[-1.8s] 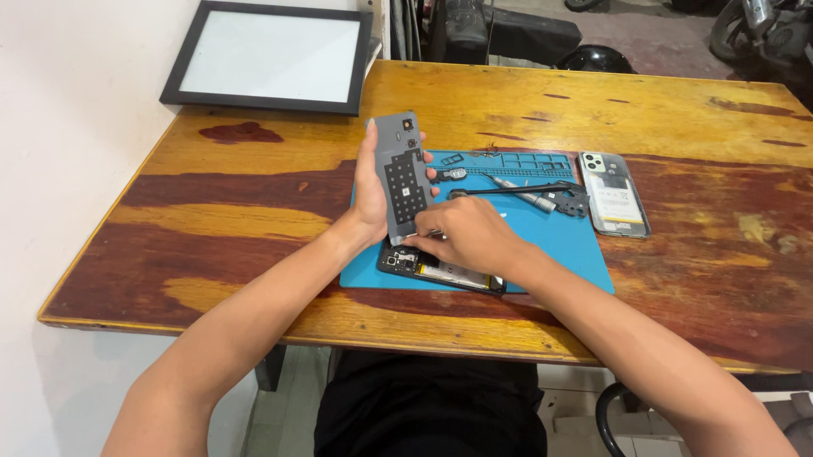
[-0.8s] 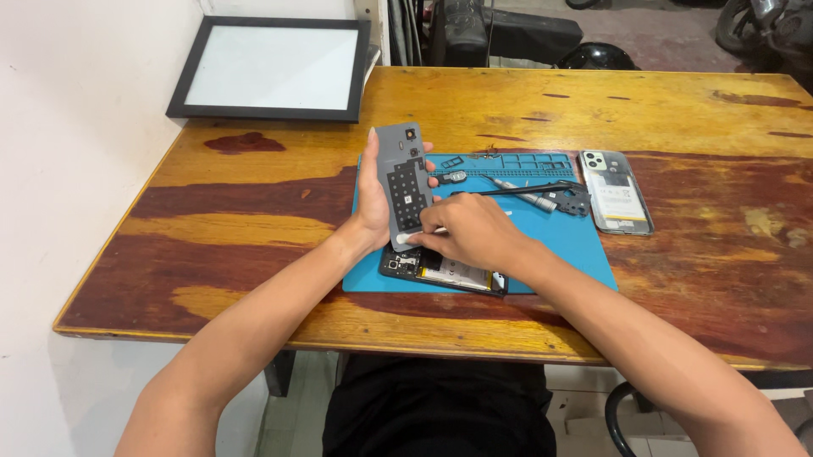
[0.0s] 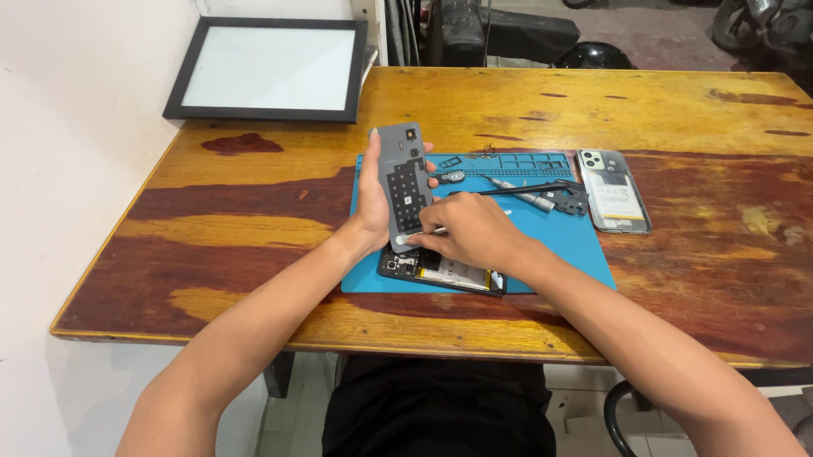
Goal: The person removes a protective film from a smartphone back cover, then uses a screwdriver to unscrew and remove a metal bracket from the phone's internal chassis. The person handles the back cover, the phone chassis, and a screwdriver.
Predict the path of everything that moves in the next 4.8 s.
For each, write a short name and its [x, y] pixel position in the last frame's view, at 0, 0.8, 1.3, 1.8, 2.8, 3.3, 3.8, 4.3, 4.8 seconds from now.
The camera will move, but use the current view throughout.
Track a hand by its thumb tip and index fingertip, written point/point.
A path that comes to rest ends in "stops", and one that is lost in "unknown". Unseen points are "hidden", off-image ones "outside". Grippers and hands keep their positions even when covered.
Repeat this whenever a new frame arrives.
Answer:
gray phone back cover: [405, 187] [408, 187] [416, 192] [425, 204] [400, 184] [407, 188] stops
small white wad: [401, 240] [405, 235] [430, 157] [423, 163] [404, 233] [396, 236] stops
thin silver metal tool: hidden [439, 228] [461, 165] hidden hidden hidden hidden hidden hidden
left hand: [368, 132]/[430, 147] [373, 133]/[433, 149] [383, 132]/[446, 154] [402, 141]/[450, 135] [361, 128]/[418, 122] [368, 136]/[428, 143] [370, 136]/[432, 148] [374, 137]/[433, 153] [378, 139]/[436, 157]
right hand: [412, 245]/[433, 240] [413, 241]/[438, 236] [447, 169]/[451, 158] [448, 182]/[429, 160] [444, 239]/[407, 230] [433, 242]/[397, 235] [435, 243]/[401, 239] [434, 243]/[402, 239] [426, 247]/[404, 242]

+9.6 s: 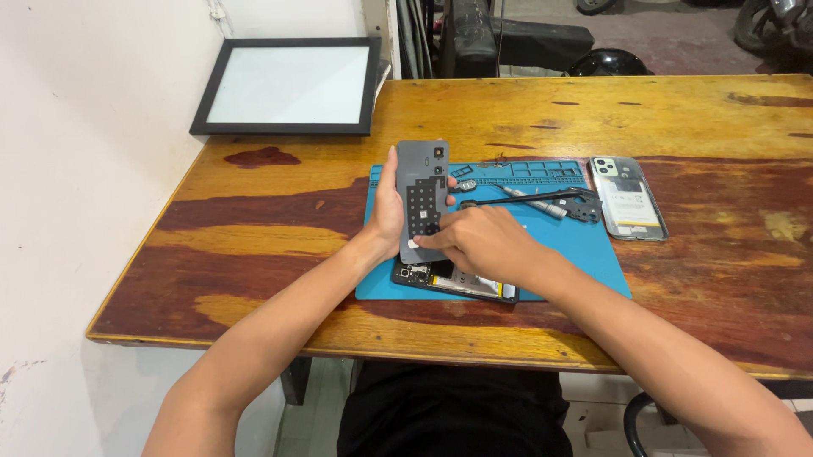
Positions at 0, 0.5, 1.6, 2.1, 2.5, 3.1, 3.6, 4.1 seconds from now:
small white wad: [413, 242] hidden hidden hidden hidden [430, 244] stops
left hand: [390, 146]/[445, 161] [394, 149]/[448, 156] [370, 141]/[436, 158] [372, 142]/[433, 151] [383, 144]/[440, 158] stops
right hand: [444, 243]/[414, 241] [437, 238]/[414, 228] [443, 239]/[406, 229] [450, 239]/[407, 230] [456, 238]/[435, 232] [459, 247]/[442, 245] [453, 247]/[437, 245] [473, 252]/[431, 247]

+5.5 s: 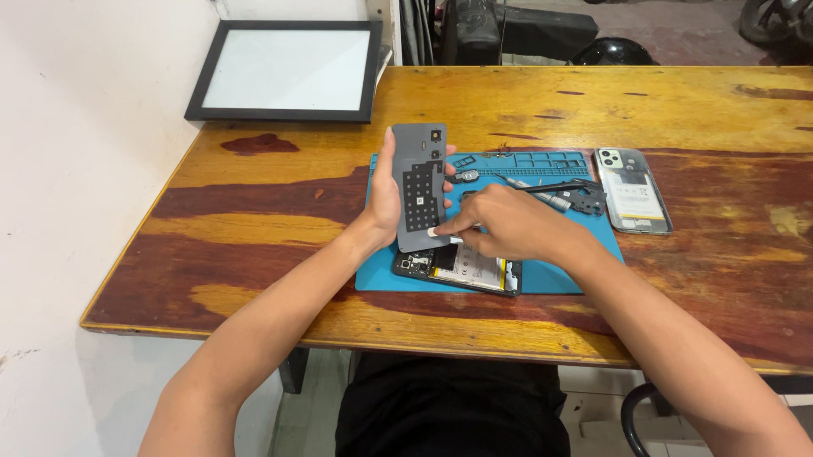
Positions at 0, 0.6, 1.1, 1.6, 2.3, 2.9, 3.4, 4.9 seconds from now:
small white wad: [432, 232] [416, 239] [418, 238] [410, 243] [432, 235] [419, 246] [416, 246] [441, 235]
right hand: [472, 239]/[438, 236] [450, 245]/[413, 241] [453, 244]/[422, 240] [442, 252]/[410, 246] [463, 243]/[433, 236] [450, 253]/[419, 247] [445, 250]/[414, 247] [467, 238]/[445, 237]

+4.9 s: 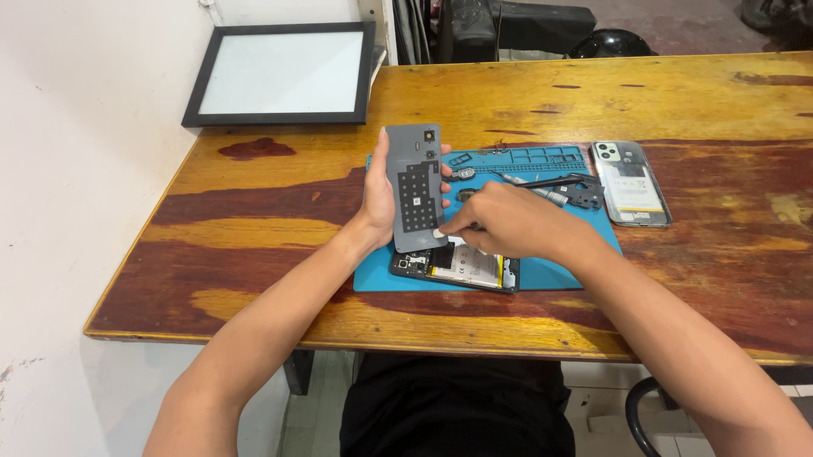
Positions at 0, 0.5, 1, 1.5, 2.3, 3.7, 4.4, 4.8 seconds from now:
small white wad: [437, 234] [445, 229] [443, 207] [442, 204] [445, 193] [446, 198] [439, 201] [443, 196]
left hand: [380, 130]/[446, 148] [399, 135]/[447, 156] stops
right hand: [463, 236]/[442, 235] [467, 232]/[445, 232] [472, 211]/[448, 207] [466, 209]/[445, 202] [467, 197]/[453, 195] [475, 203]/[453, 199] [465, 208]/[449, 204] [471, 201]/[448, 196]

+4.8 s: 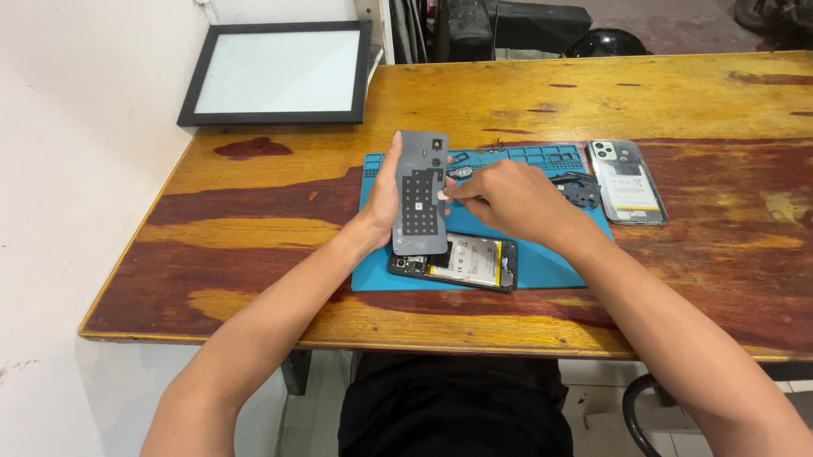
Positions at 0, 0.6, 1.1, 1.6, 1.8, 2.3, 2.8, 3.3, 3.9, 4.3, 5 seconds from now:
small white wad: [442, 194] [437, 205] [445, 209] [443, 210] [443, 216] [444, 214] [447, 219] [444, 224] [444, 230] [447, 237] [416, 252]
thin silver metal tool: hidden hidden [480, 208] [476, 210] [478, 212] [479, 212] [480, 214] [478, 218] [477, 224] [479, 225] hidden
right hand: [470, 200]/[447, 195] [465, 210]/[442, 205] [470, 213]/[449, 211] [468, 214]/[447, 212] [473, 221]/[448, 218] [470, 217]/[449, 215] [471, 224]/[451, 222] [468, 229]/[447, 227] [465, 234]/[449, 233] [471, 241]/[451, 240] [437, 258]/[415, 253]

